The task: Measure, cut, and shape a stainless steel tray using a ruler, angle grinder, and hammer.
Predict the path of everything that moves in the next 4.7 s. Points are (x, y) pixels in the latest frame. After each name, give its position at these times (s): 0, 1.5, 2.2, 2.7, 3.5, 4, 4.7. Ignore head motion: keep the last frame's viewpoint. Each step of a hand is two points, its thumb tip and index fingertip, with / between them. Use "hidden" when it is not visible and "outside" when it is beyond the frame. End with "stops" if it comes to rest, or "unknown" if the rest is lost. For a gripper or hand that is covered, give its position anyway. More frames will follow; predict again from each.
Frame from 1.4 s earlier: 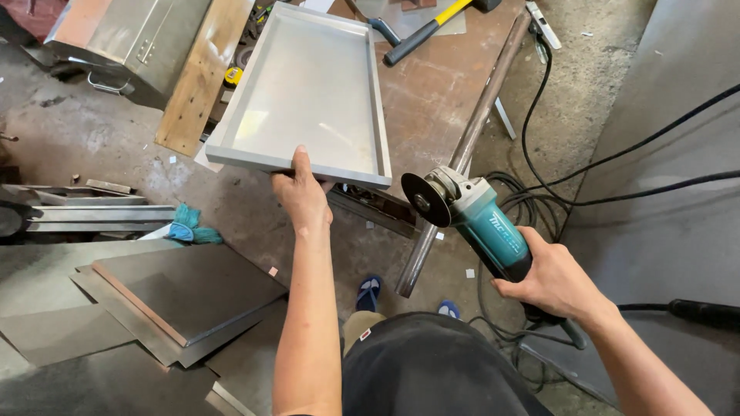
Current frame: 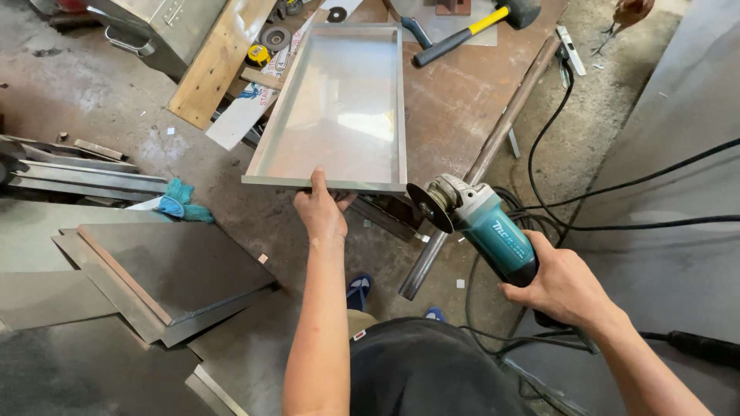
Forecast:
teal angle grinder: (495, 233) (490, 228) (487, 225) stops
right hand: (500, 284)/(519, 235) (499, 280)/(518, 233) (494, 277)/(516, 233) stops

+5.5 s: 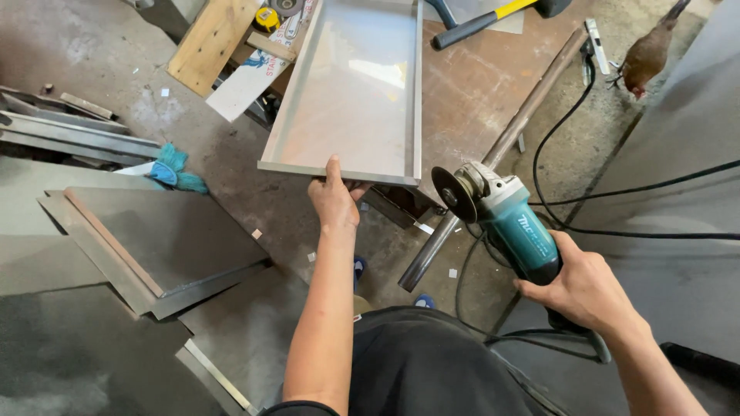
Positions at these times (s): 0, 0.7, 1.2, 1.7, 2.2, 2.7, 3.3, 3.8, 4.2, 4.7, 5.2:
stainless steel tray: (355, 88) (353, 85) (351, 87) (405, 113) (414, 127) (459, 120) (484, 111) (478, 112) (477, 116) (475, 118) (472, 124)
teal angle grinder: (517, 228) (501, 223) (498, 220) (562, 256) (582, 321) (566, 327) (582, 308) (574, 304) (571, 306) stops
left hand: (332, 155)/(338, 157) (333, 156)/(339, 156) (333, 156)/(340, 154) (429, 204)/(431, 207) (382, 190)/(369, 201) (464, 169)/(462, 174) (467, 149)/(471, 151) (468, 157)/(469, 159) (467, 161)/(467, 164) (466, 163)/(463, 168) (462, 169)/(461, 173)
right hand: (514, 281)/(540, 236) (507, 273)/(529, 230) (506, 272)/(527, 225) (548, 305)/(580, 275) (563, 358)/(592, 346) (544, 358)/(570, 346) (562, 352)/(592, 325) (554, 344)/(583, 324) stops

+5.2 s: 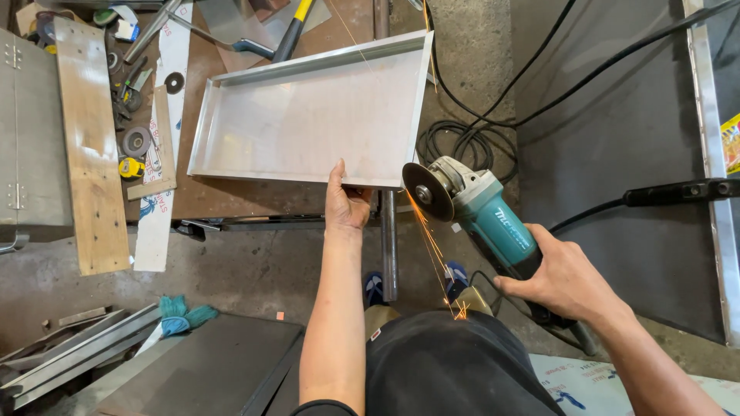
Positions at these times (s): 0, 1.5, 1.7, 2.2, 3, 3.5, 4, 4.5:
stainless steel tray: (314, 116) (309, 125) (308, 126) (307, 126) (307, 128) (304, 138) (297, 136) (296, 143)
teal angle grinder: (497, 226) (492, 227) (491, 224) (493, 223) (497, 223) (502, 237) (493, 246) (475, 263)
left hand: (339, 162)/(347, 159) (343, 166)/(354, 163) (344, 167)/(355, 165) (346, 168)/(356, 164) (349, 169)/(362, 165) (348, 176)/(364, 176) (333, 200)/(317, 195) (365, 215)/(357, 198)
right hand: (493, 281)/(520, 231) (489, 279)/(521, 243) (486, 276)/(518, 238) (488, 275)/(522, 243) (489, 273)/(519, 238) (495, 284)/(525, 253) (489, 294)/(518, 265) (469, 304)/(501, 273)

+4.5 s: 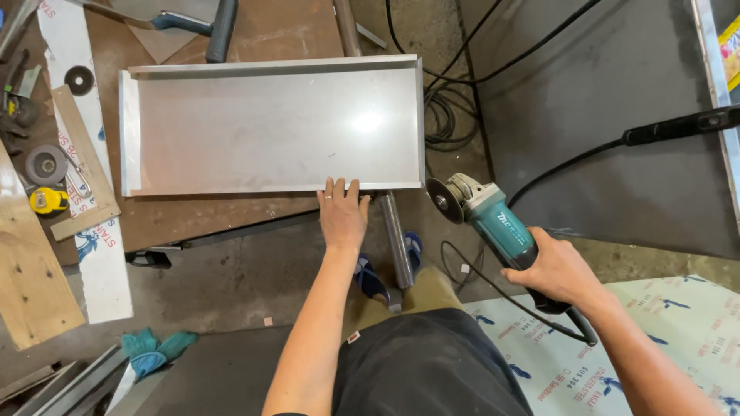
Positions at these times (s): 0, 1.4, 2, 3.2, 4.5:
stainless steel tray: (273, 127) (278, 126) (278, 128) (278, 130) (246, 170)
teal angle grinder: (501, 228) (497, 222) (499, 220) (494, 215) (514, 210)
left hand: (367, 196)/(355, 179) (373, 195)/(358, 186) (374, 196)/(358, 188) (377, 196)/(359, 189) (342, 231)/(331, 217)
right hand: (505, 271)/(527, 233) (507, 264)/(526, 232) (509, 264)/(528, 229) (503, 257)/(525, 228) (521, 256)/(539, 222)

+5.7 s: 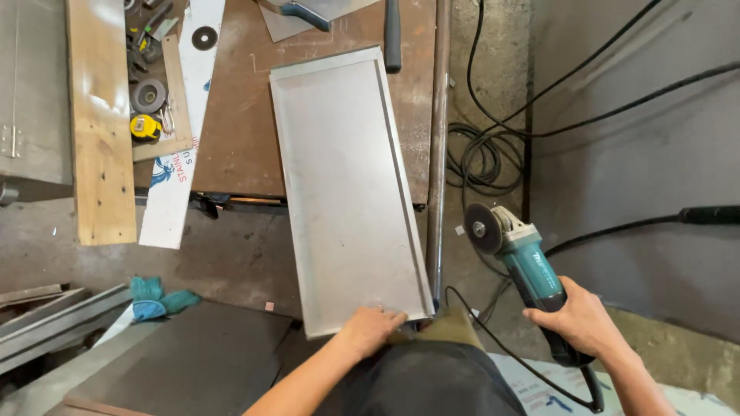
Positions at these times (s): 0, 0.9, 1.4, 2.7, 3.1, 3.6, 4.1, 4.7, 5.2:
stainless steel tray: (347, 191) (324, 174) (325, 171) (325, 170) stops
teal angle grinder: (532, 270) (465, 255) (464, 256) (464, 257) (467, 256) (468, 258) stops
left hand: (386, 325)/(402, 311) (344, 247)/(349, 243) (346, 246)/(352, 243) (348, 246)/(354, 242) (347, 247)/(356, 243) (349, 246)/(352, 243) (466, 276)/(458, 273) (461, 275)/(474, 270) (461, 276)/(474, 269)
right hand: (529, 314)/(553, 291) (487, 301)/(497, 257) stops

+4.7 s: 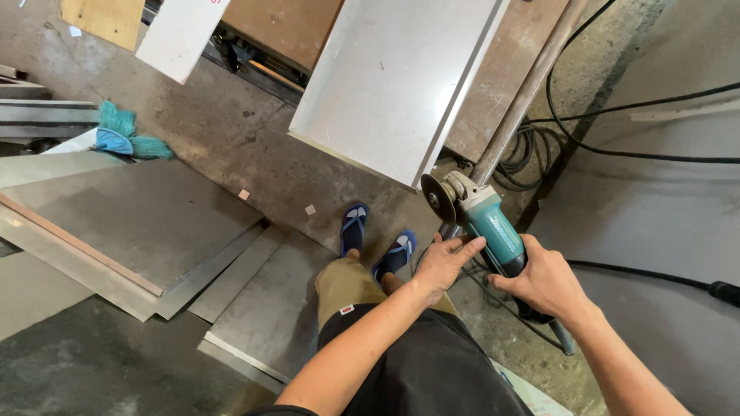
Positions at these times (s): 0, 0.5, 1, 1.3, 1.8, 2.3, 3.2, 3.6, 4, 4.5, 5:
left hand: (480, 242)/(479, 245) (479, 243)/(479, 244) (481, 243)/(476, 245) (481, 243)/(478, 246) (482, 241)/(471, 244) (374, 170)/(374, 172) (376, 166)/(380, 168) stops
right hand: (492, 279)/(517, 245) (491, 279)/(517, 245) (492, 279)/(518, 247) (493, 279)/(519, 248) (492, 278)/(519, 248) (494, 277)/(520, 247) (483, 269)/(509, 241) (484, 265)/(511, 232) (483, 266)/(510, 235) (481, 267)/(508, 240) (481, 272)/(511, 246)

